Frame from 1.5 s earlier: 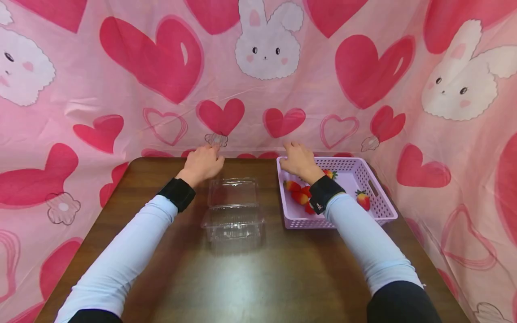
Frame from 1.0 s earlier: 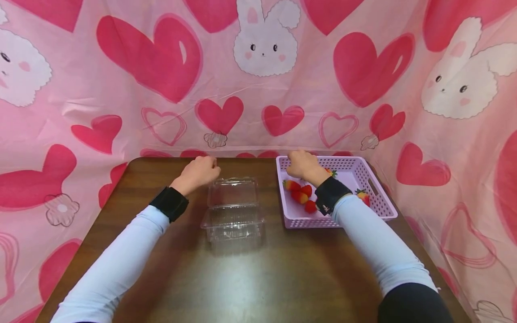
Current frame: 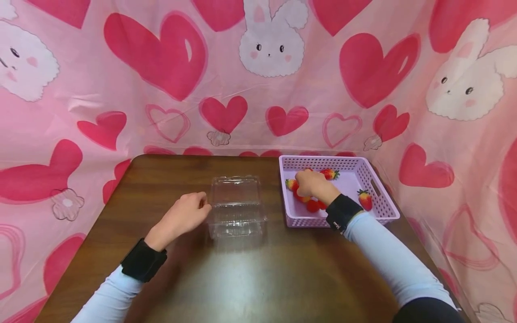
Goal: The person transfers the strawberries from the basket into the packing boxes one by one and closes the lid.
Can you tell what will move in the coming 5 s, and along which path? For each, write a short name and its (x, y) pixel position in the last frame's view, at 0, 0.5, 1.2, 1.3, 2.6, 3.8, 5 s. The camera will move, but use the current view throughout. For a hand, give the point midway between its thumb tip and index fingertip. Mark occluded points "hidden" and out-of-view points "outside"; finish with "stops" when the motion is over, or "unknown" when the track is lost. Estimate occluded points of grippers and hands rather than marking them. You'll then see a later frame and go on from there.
clear plastic clamshell box: (236, 211) (237, 211) (240, 213) (241, 213) (244, 213) stops
left hand: (206, 209) (207, 221) (210, 230) (211, 231) (214, 226) stops

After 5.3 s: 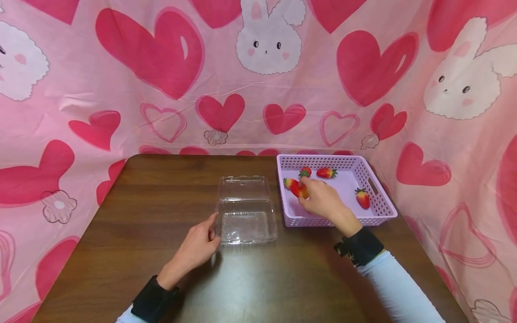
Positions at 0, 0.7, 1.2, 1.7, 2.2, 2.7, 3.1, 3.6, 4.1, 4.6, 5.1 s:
red and yellow strawberry: (301, 192) (295, 192) (282, 196) (273, 202) (264, 206) (256, 210) (251, 213) (248, 220) (245, 223) (245, 223) (240, 223)
right hand: (299, 194) (295, 195) (281, 200) (271, 206) (262, 209) (254, 214) (249, 218) (246, 225) (244, 228) (248, 227) (243, 226)

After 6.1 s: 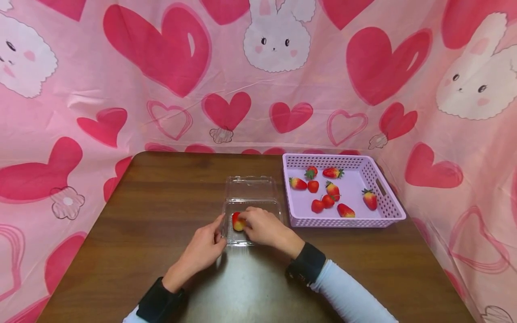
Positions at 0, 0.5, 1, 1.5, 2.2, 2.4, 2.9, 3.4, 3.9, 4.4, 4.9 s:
right hand: (239, 227) (237, 228) (241, 227) (245, 227) (253, 220) (256, 218) (267, 212) (283, 203) (300, 200) (314, 204) (318, 205)

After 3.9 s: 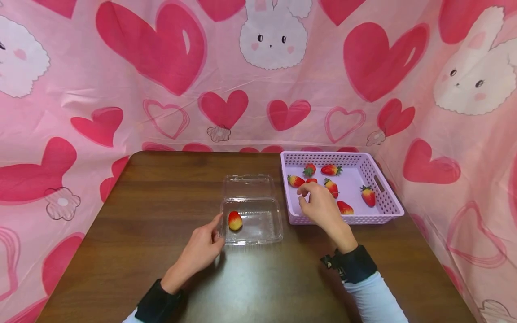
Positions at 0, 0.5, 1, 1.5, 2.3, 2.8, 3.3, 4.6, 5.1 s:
small red strawberry: (315, 203) (315, 203) (315, 203) (314, 203) (313, 204) (314, 205) (313, 202) (307, 197) (304, 198)
right hand: (299, 198) (312, 202) (316, 202) (314, 201) (313, 205) (313, 205) (313, 203) (306, 197) (302, 198)

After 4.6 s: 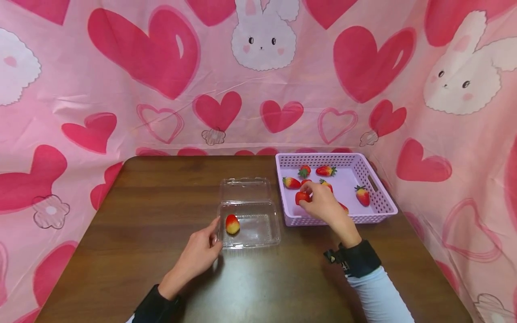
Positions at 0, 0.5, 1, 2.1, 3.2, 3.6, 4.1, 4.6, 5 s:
small red strawberry: (302, 198) (299, 199) (294, 198) (275, 203) (257, 216) (250, 220) (248, 223) stops
right hand: (301, 199) (298, 200) (292, 198) (272, 205) (253, 219) (247, 223) (244, 226) stops

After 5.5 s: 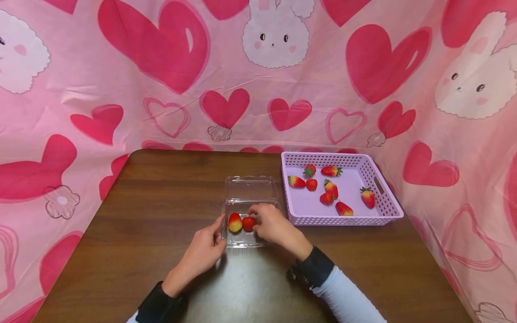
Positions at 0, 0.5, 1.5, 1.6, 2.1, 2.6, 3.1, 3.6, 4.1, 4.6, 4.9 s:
right hand: (249, 224) (251, 220) (266, 214) (269, 213) (288, 204) (302, 204) (317, 204) (329, 204) (339, 205) (345, 209) (346, 210)

